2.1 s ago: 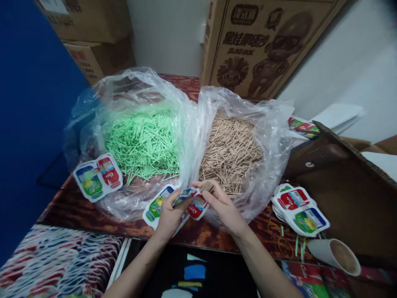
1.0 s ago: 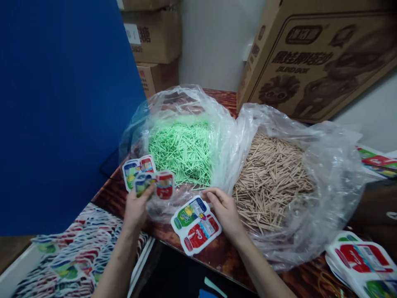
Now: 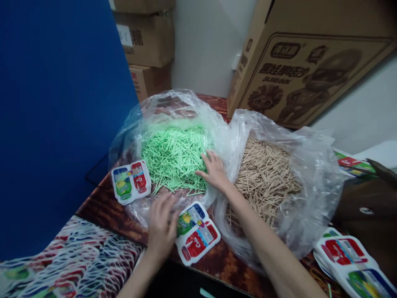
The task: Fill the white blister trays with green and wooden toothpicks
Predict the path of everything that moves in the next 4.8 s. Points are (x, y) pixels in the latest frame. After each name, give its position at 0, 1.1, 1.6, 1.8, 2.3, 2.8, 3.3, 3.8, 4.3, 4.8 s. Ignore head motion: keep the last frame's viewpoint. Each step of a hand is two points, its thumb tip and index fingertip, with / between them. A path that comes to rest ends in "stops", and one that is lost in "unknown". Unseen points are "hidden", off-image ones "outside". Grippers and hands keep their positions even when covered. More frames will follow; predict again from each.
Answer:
white soda-print pouch: (195, 233) (195, 233) (195, 233) (195, 233) (195, 233) (195, 233) (183, 224) (186, 223) (188, 219) (190, 225)
bunch of green toothpicks: hidden (210, 174) (212, 185) (211, 198) (214, 220) (211, 227) (216, 226) (217, 225) (219, 226) (222, 224)
left hand: (176, 210)/(178, 198) (176, 198)/(177, 188) (200, 174)/(201, 172) (200, 169)/(199, 162) (189, 199)/(191, 191) (178, 211)/(175, 198) (175, 209)/(176, 208) (174, 209)/(178, 204) (173, 206)/(178, 197) (175, 210)/(178, 210)
right hand: (197, 170)/(200, 156) (203, 165)/(202, 167) (205, 177)/(204, 174) (202, 189)/(201, 186) (208, 219)/(206, 216) (206, 225)/(201, 227) (209, 223)/(203, 224) (210, 223)/(205, 224) (211, 223)/(206, 224) (215, 222)/(211, 222)

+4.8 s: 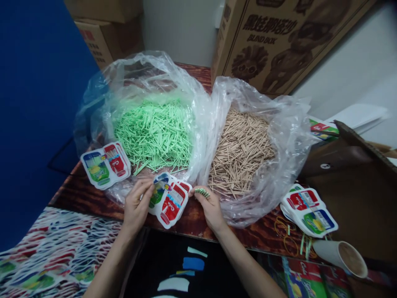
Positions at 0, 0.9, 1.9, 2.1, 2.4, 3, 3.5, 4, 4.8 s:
white soda-print pouch: (166, 198) (194, 214) (206, 203) (204, 210) (213, 212) (211, 207) (204, 208) (196, 206) (201, 207)
bunch of green toothpicks: (202, 193) (210, 174) hidden hidden hidden hidden hidden hidden hidden
bunch of wooden toothpicks: hidden hidden hidden hidden hidden hidden hidden (244, 173) (231, 184)
left hand: (153, 187)/(157, 186) (188, 192)/(192, 195) (198, 201)/(197, 193) (200, 213)/(193, 210) (211, 213)/(205, 213) (215, 208)/(210, 208) (207, 203)/(201, 210) (200, 202)/(198, 204) (205, 203)/(201, 206)
right hand: (195, 192)/(191, 193) (208, 166)/(206, 169) (212, 193)/(201, 187) (205, 203)/(197, 204) (212, 198)/(208, 197) (210, 195)/(219, 210) (234, 172)/(236, 177) (240, 172)/(236, 177) (228, 184)/(225, 180)

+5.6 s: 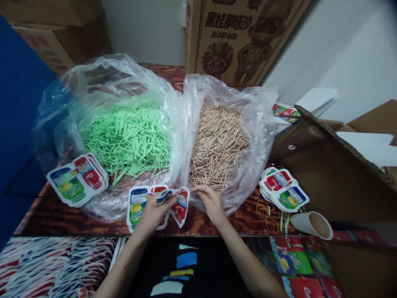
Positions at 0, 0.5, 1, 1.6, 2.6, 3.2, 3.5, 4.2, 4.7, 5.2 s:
white soda-print pouch: (173, 203) (174, 204) (180, 204) (185, 205) (185, 207) (187, 208) (186, 208) (175, 205) (175, 199) (148, 207)
bunch of wooden toothpicks: (201, 190) (201, 189) (202, 188) (200, 180) (208, 182) (203, 179) (195, 189) hidden hidden hidden
left hand: (178, 199)/(176, 202) (178, 200)/(178, 203) (183, 199)/(180, 206) (188, 201)/(186, 203) (187, 204)/(183, 208) (190, 204)/(186, 208) (186, 203)/(184, 205) (175, 198)/(173, 207) (178, 195)/(176, 204) (137, 196)/(136, 196)
right hand: (198, 192)/(192, 192) (196, 191)/(190, 190) (197, 189)/(189, 189) (200, 171)/(199, 170) (211, 187)/(209, 190) (202, 171)/(201, 169) (193, 182)/(193, 183) (186, 198)/(178, 201) (188, 199)/(181, 197) (172, 179)/(165, 177)

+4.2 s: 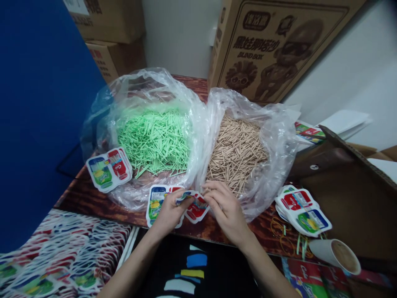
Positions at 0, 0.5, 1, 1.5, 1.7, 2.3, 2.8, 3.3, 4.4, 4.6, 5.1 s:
white soda-print pouch: (192, 204) (192, 199) (166, 203) (108, 169) (106, 170) stops
bunch of green toothpicks: hidden hidden hidden hidden hidden (179, 138) (179, 134) (181, 136) (178, 136) (182, 140) (179, 170)
left hand: (194, 197)/(191, 205) (197, 195)/(194, 203) (161, 189)/(159, 190) (102, 165)/(79, 159) (99, 169)/(69, 164) (150, 165)/(154, 162) (163, 151)/(164, 149) (167, 142)/(167, 142) (155, 156)/(156, 154) (162, 167)/(166, 166) (176, 190)/(178, 183)
right hand: (208, 198)/(200, 199) (208, 199)/(201, 196) (194, 179)/(187, 176) (161, 142)/(170, 144) (158, 145)/(166, 142) (175, 135)/(174, 135) (176, 135)/(175, 136) (177, 138)/(176, 135) (170, 135)/(172, 137) (177, 134)/(178, 136) (174, 173)/(173, 173)

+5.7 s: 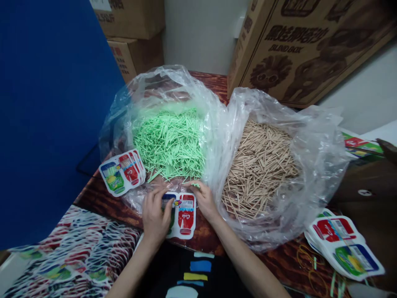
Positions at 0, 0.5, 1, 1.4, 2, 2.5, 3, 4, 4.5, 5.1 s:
white soda-print pouch: (177, 215) (177, 215) (182, 212) (181, 204) (196, 223) (198, 213) (198, 217) (200, 217) (210, 224) (223, 235)
bunch of green toothpicks: (195, 185) (202, 185) (204, 186) (206, 187) (201, 177) (195, 189) hidden hidden hidden hidden
left hand: (172, 198)/(170, 189) (171, 203)/(161, 193) (174, 196)/(178, 197) (170, 192)/(176, 182) (188, 196)/(192, 201) (187, 195)/(195, 192) (190, 195)/(197, 192) (205, 217)/(199, 222) (215, 223)/(215, 229) (219, 235)/(227, 240)
right hand: (190, 186)/(186, 187) (195, 185)/(189, 186) (197, 185)/(191, 186) (199, 185)/(193, 186) (199, 171)/(199, 173) (199, 189)/(193, 177) (200, 199)/(194, 198) (209, 211)/(212, 223) (236, 209)/(239, 204) (242, 200)/(240, 200)

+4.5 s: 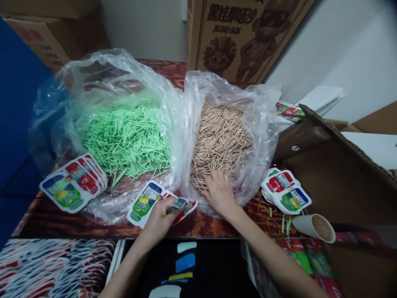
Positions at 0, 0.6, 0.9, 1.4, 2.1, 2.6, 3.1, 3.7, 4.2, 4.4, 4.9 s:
white soda-print pouch: (181, 208) (196, 215) (196, 214) (195, 216) (194, 215) (194, 215) (194, 215) (195, 215) (181, 209) (167, 201) (164, 199)
bunch of wooden toothpicks: hidden hidden (214, 167) (211, 178) (209, 182) (213, 175) (214, 166) (208, 186) (207, 189) stops
left hand: (183, 206)/(184, 211) (192, 215)/(199, 217) (190, 216)/(199, 219) (189, 217)/(197, 220) (190, 217)/(197, 219) (190, 217)/(199, 216) (189, 217)/(199, 218) (188, 218)/(198, 219) (187, 206)/(190, 202) (174, 196)/(175, 192) (173, 195)/(173, 192)
right hand: (205, 187)/(207, 183) (209, 178)/(208, 179) (211, 164)/(213, 168) (209, 178)/(208, 180) (208, 186)/(205, 191) (209, 177)/(212, 180) (210, 166)/(209, 166) (203, 187)/(200, 189) (202, 188)/(196, 192) stops

